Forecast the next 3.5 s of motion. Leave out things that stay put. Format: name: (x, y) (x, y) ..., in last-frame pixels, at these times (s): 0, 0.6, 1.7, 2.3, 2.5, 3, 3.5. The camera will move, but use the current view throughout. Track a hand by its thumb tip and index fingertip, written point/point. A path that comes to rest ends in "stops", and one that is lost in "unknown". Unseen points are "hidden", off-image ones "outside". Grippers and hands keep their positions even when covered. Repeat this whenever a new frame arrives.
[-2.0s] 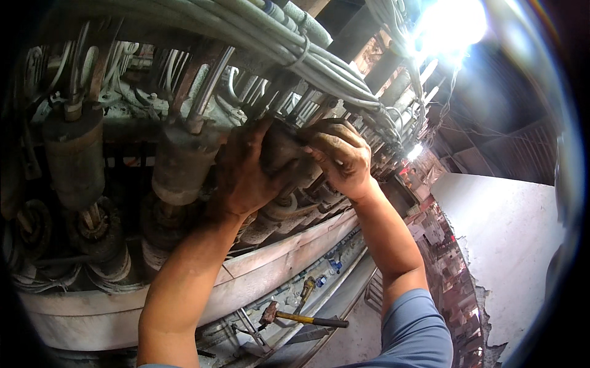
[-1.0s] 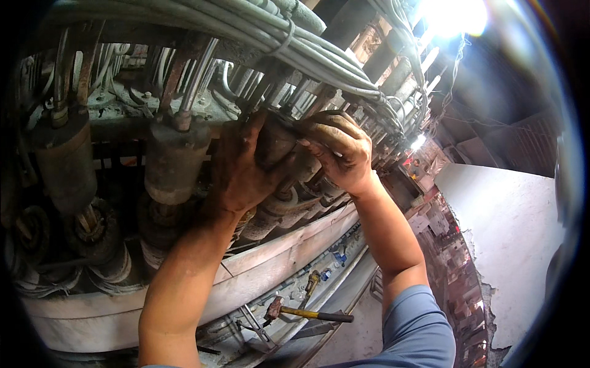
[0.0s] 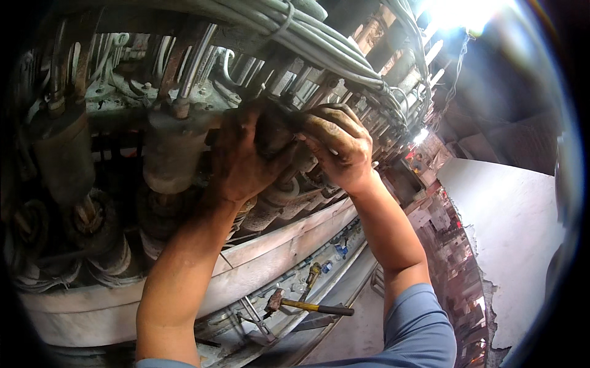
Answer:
small metal wrench: (295, 116) hidden (300, 131) (303, 118) (296, 114) (301, 106) (296, 113)
right hand: (301, 141)/(300, 118) (231, 112)/(226, 104) (284, 134)/(274, 106) (301, 132)/(306, 117) (298, 130)/(301, 116) (294, 121)/(297, 100) (289, 127)/(294, 113)

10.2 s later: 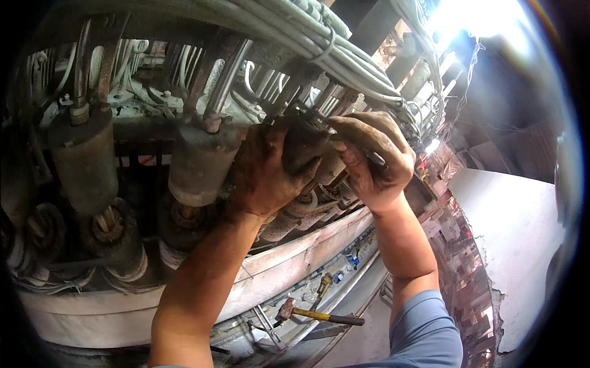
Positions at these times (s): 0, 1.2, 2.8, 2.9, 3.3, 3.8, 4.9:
small metal wrench: (324, 123) (327, 136) (321, 129) (321, 129) (326, 134) (332, 140) (320, 136)
left hand: (317, 162)/(289, 115) (316, 166)/(289, 114) (320, 164)/(288, 114) (319, 164)/(287, 114) (316, 162)/(298, 131) (322, 167)/(293, 114) (319, 168)/(290, 120)
right hand: (324, 146)/(328, 122) (331, 161)/(334, 144) (333, 157)/(331, 138) (333, 157)/(330, 138) (281, 146)/(277, 133) (337, 163)/(338, 144) (328, 160)/(328, 143)

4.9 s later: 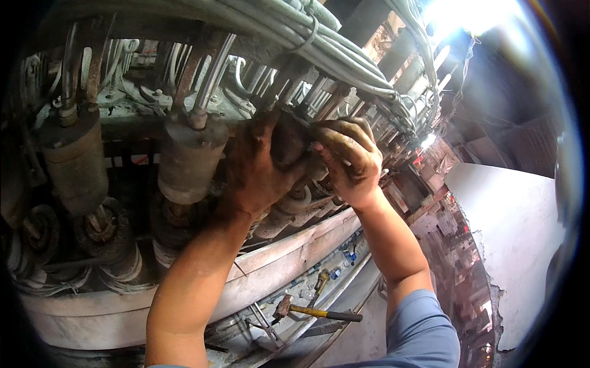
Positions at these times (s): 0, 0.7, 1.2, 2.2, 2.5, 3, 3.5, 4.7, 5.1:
small metal wrench: (308, 127) (319, 131) (305, 149) (314, 126) (306, 124) (281, 126) (309, 127) (311, 126) (249, 127)
left hand: (309, 161)/(277, 112) (308, 157)/(278, 110) (306, 160)/(281, 119) (312, 159)/(276, 106) (308, 159)/(273, 107) (305, 160)/(281, 113) (307, 157)/(274, 107) (308, 157)/(274, 110) (301, 156)/(286, 120)
right hand: (317, 152)/(316, 134) (321, 145)/(320, 127) (303, 150)/(298, 131) (323, 147)/(323, 131) (318, 150)/(312, 133) (278, 128)/(275, 118) (323, 152)/(321, 133) (320, 153)/(314, 131) (269, 133)/(258, 110)

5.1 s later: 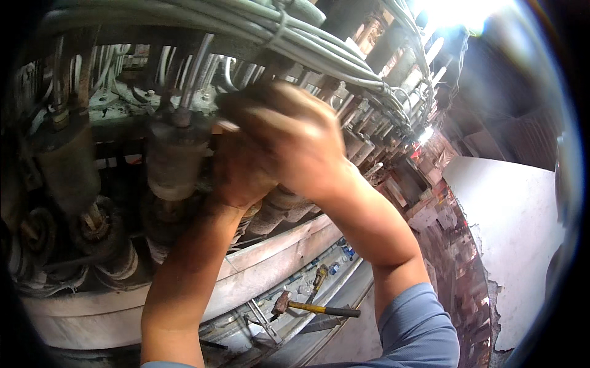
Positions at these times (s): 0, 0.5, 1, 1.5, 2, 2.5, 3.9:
small metal wrench: (229, 125) (299, 122) (284, 119) (261, 140) (292, 134) (285, 125) (307, 130)
left hand: (289, 153)/(273, 117) (299, 157)/(260, 103) (295, 156)/(252, 102) (291, 152)/(268, 114) (294, 156)/(261, 111) stops
right hand: (249, 130)/(236, 108) (304, 151)/(307, 129) (295, 147)/(294, 127) (271, 150)/(258, 124) (296, 151)/(293, 127) (299, 152)/(292, 130) (316, 152)/(318, 132)

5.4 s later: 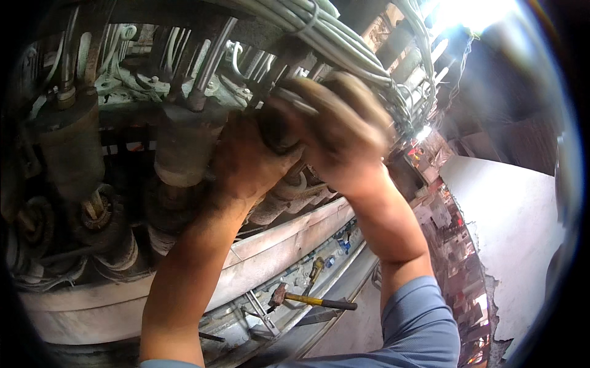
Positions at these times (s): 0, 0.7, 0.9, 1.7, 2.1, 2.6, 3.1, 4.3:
small metal wrench: (297, 102) (313, 108) (312, 120) (314, 110) (313, 112) (283, 105) (314, 115) (314, 108)
right hand: (289, 109)/(289, 86) (321, 135)/(327, 113) (310, 141)/(310, 113) (322, 130)/(324, 114) (325, 133)/(327, 117) (291, 128)/(285, 107) (315, 127)/(319, 107) (320, 131)/(324, 112)

